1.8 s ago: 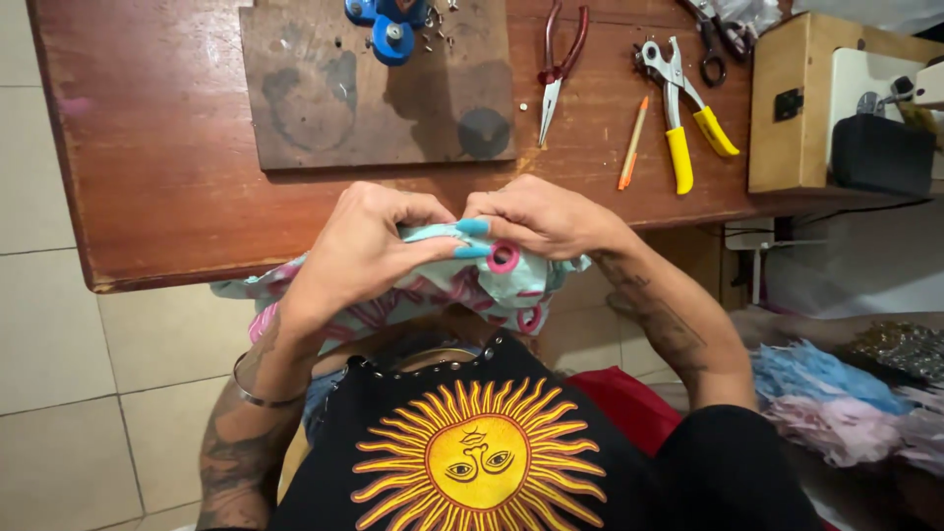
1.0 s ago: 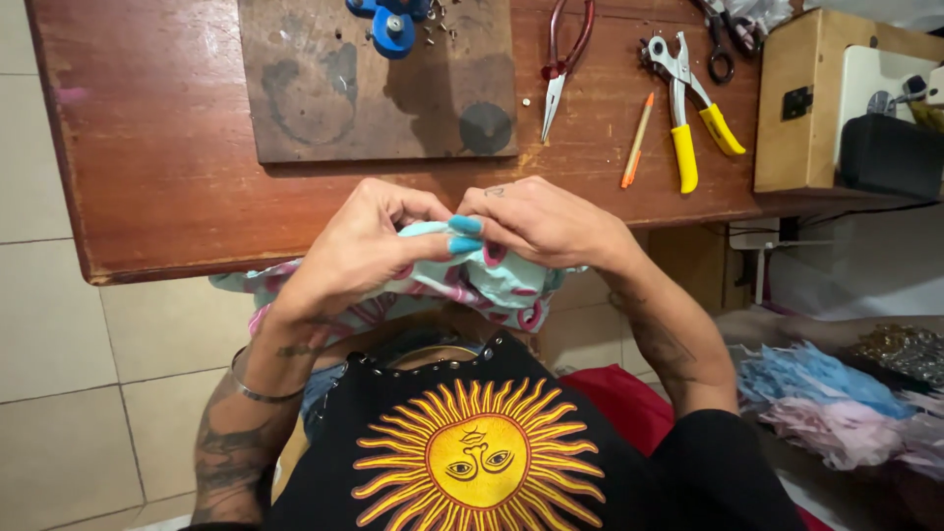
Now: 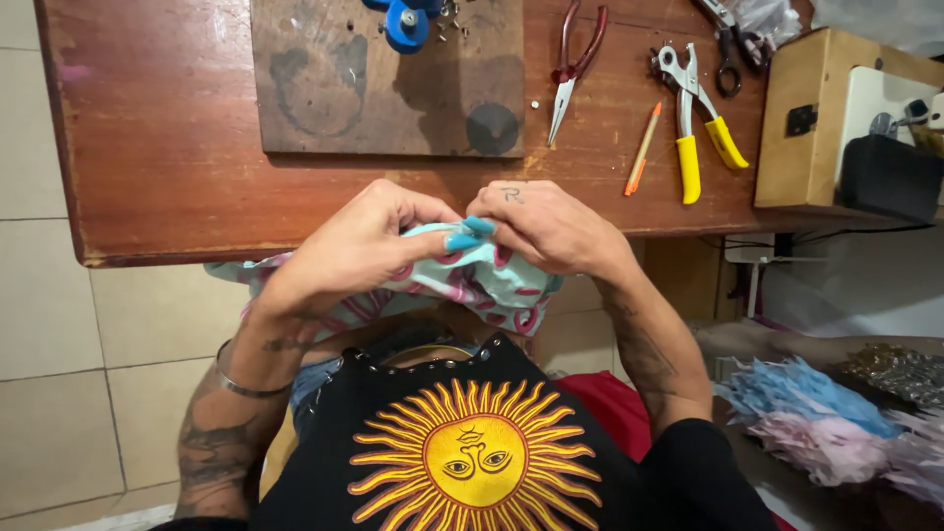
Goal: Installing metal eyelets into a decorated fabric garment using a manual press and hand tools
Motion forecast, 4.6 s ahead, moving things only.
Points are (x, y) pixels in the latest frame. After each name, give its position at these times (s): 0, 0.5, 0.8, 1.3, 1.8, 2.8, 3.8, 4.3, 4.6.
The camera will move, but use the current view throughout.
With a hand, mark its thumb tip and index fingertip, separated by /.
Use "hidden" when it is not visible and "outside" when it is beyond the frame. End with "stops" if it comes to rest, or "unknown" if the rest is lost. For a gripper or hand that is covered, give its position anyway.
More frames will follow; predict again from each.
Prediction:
mint fabric garment with pink rings and lettering: (447, 283) (426, 271) (423, 230) (476, 237) (473, 238) (495, 241) (480, 245) (493, 249) (506, 270)
left hand: (466, 252)/(474, 258) (435, 191)/(436, 194) (436, 135)/(441, 130) (436, 188)/(434, 190) (449, 206)/(445, 210) (464, 221)/(456, 236) (472, 210)/(466, 222) (503, 191)/(499, 208) (528, 197)/(507, 211)
right hand: (481, 225)/(474, 229) (442, 175)/(450, 176) (444, 108)/(445, 108) (625, 109)/(623, 111) (581, 100)/(592, 105) (648, 5)/(661, 2) outside (537, 178)/(536, 190) (545, 184)/(536, 202)

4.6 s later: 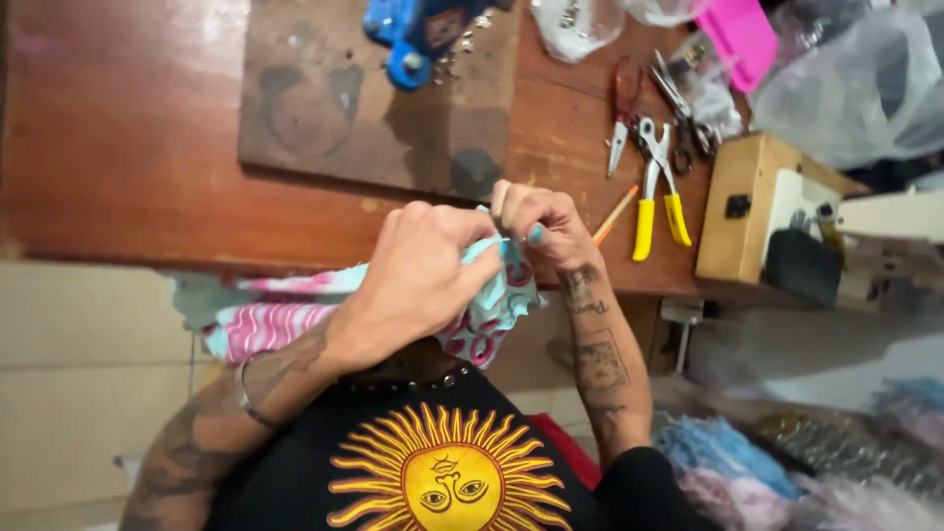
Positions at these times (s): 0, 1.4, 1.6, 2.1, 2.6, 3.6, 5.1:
mint fabric garment with pink rings and lettering: (479, 313) (447, 340) (446, 339) (436, 337) (440, 311) (393, 214) (389, 214)
left hand: (511, 245)/(487, 255) (476, 266)/(464, 268) (471, 270)/(458, 277) (453, 288)/(449, 305) (468, 266)/(463, 282) (401, 57)/(397, 65) (386, 62)/(366, 69)
right hand: (528, 235)/(515, 249) (485, 257)/(481, 249) (486, 267)/(482, 261) (474, 286)/(471, 281) (515, 215)/(474, 191) (458, 42)/(447, 63) unknown

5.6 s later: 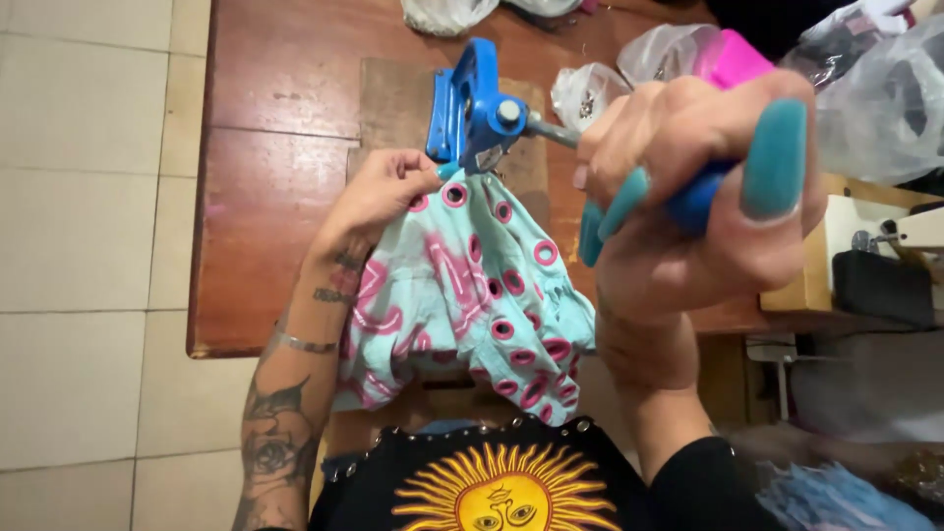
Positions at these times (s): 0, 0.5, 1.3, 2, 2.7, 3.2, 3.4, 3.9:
mint fabric garment with pink rings and lettering: (457, 291) (451, 295) (466, 304) (520, 367) (516, 310) (509, 314) (524, 314) (520, 320)
metal lever of the blue hand press: (568, 137) (540, 228) (553, 72) stops
left hand: (446, 183)/(435, 191) (451, 180)/(446, 184) (454, 178)/(451, 180) (471, 322)/(462, 335) (500, 246)/(502, 249) (511, 255)/(493, 241) (520, 263)/(495, 236) (516, 253)/(503, 247)
right hand: (734, 172)/(661, 180) (534, 287)/(578, 299) (502, 181)/(500, 162) (612, 288)/(607, 300) (562, 213)/(574, 214) (520, 169)/(508, 163) (525, 189)/(538, 181) (529, 230)/(529, 229)

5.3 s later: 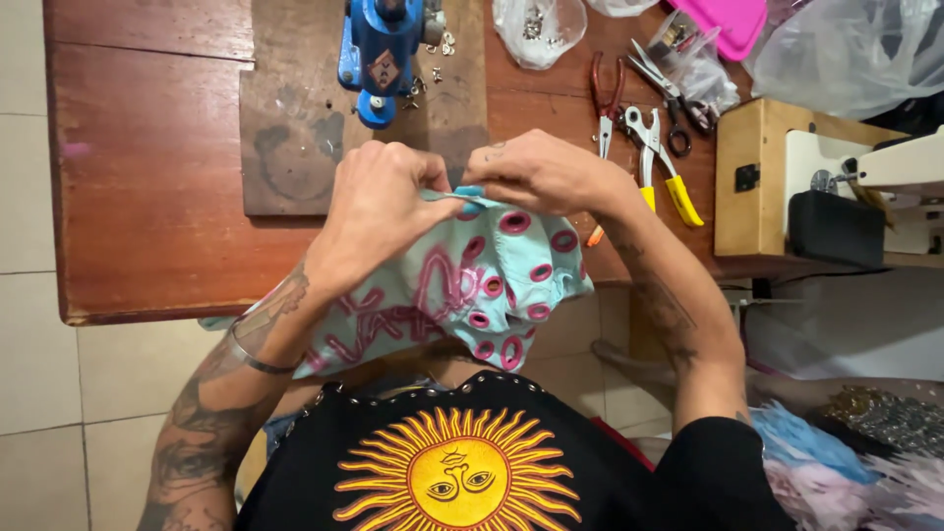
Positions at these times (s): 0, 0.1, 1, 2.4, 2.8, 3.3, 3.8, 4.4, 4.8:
mint fabric garment with pink rings and lettering: (443, 288) (444, 288) (434, 292) (449, 287) (450, 281) (449, 278) (420, 295) stops
left hand: (461, 206)/(442, 201) (460, 207)/(441, 201) (457, 206)/(441, 202) (475, 220)/(455, 229) (468, 206)/(450, 214) (454, 195)/(446, 195) (441, 221)/(432, 223) (437, 225)/(432, 222) (440, 230)/(436, 222)
right hand: (477, 187)/(468, 190) (479, 191)/(470, 193) (467, 193)/(469, 199) (542, 11)/(543, 3) (547, 27)/(565, 35) (468, 174)/(475, 185) (445, 194)/(461, 200) (442, 201)/(458, 206) (443, 206)/(440, 214)

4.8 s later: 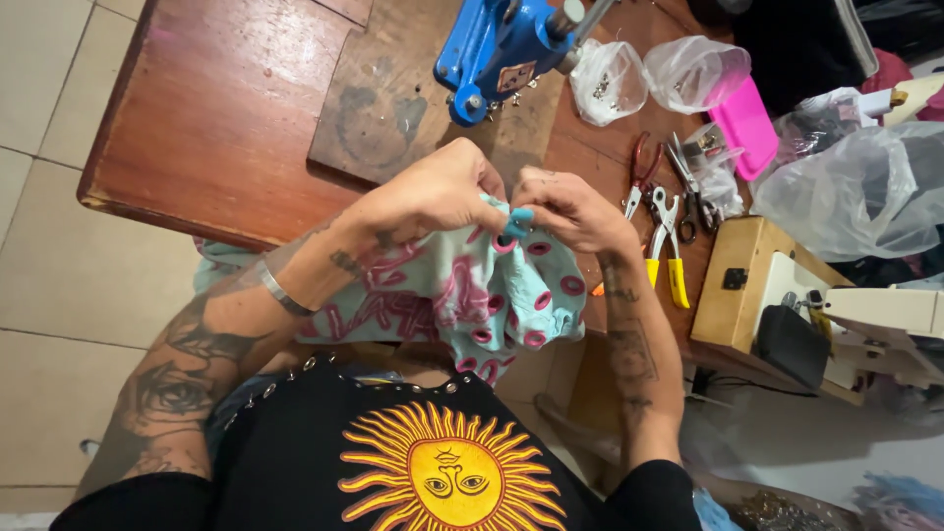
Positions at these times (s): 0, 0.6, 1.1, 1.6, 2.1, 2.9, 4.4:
mint fabric garment with pink rings and lettering: (465, 291) (466, 292) (475, 290) (451, 247) (434, 228) (441, 225) (426, 232)
metal lever of the blue hand press: (593, 18) (593, 18) (593, 18) (593, 18) (593, 18) (593, 18) (634, 1)
left hand: (506, 231)/(500, 224) (504, 240)/(498, 233) (507, 238)/(503, 226) (476, 148)/(473, 139) (456, 93)/(445, 85) (454, 90)/(444, 91) (443, 92)/(436, 88)
right hand: (517, 210)/(507, 217) (512, 216)/(504, 220) (540, 190)/(515, 175) (505, 114)/(497, 144) (500, 82)/(496, 117) (577, 50)/(584, 7) outside

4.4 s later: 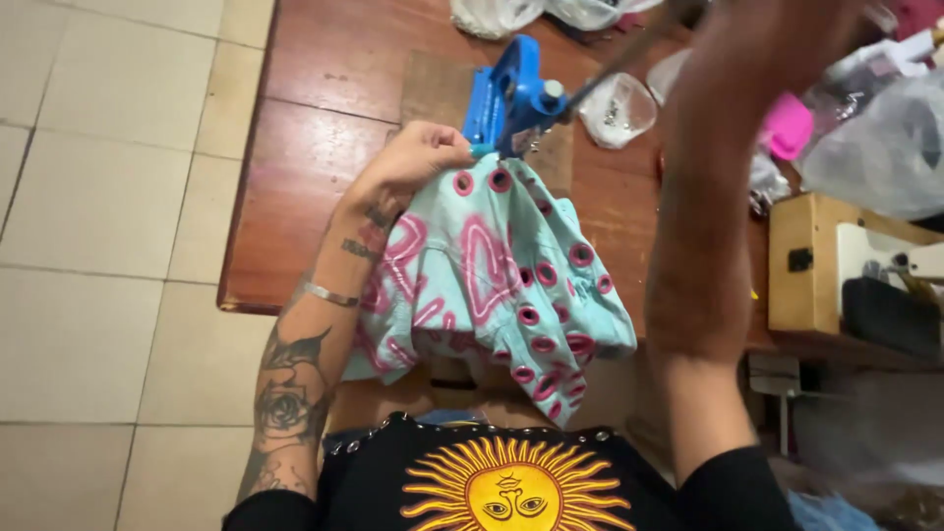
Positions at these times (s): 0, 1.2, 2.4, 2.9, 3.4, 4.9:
mint fabric garment with pink rings and lettering: (487, 280) (524, 314) (537, 309) (528, 316) (531, 315) (549, 324)
metal lever of the blue hand press: (619, 59) (589, 79) (589, 79) (589, 79) hidden hidden
left hand: (478, 163)/(472, 161) (492, 251)/(477, 256) (534, 252)/(527, 245) (530, 254)/(522, 247) (532, 252)/(531, 249) (576, 264)/(561, 265)
right hand: outside (625, 231)/(619, 254) (587, 202)/(596, 201) (521, 167)/(527, 148) (540, 172)/(546, 167) (592, 235)/(589, 235)

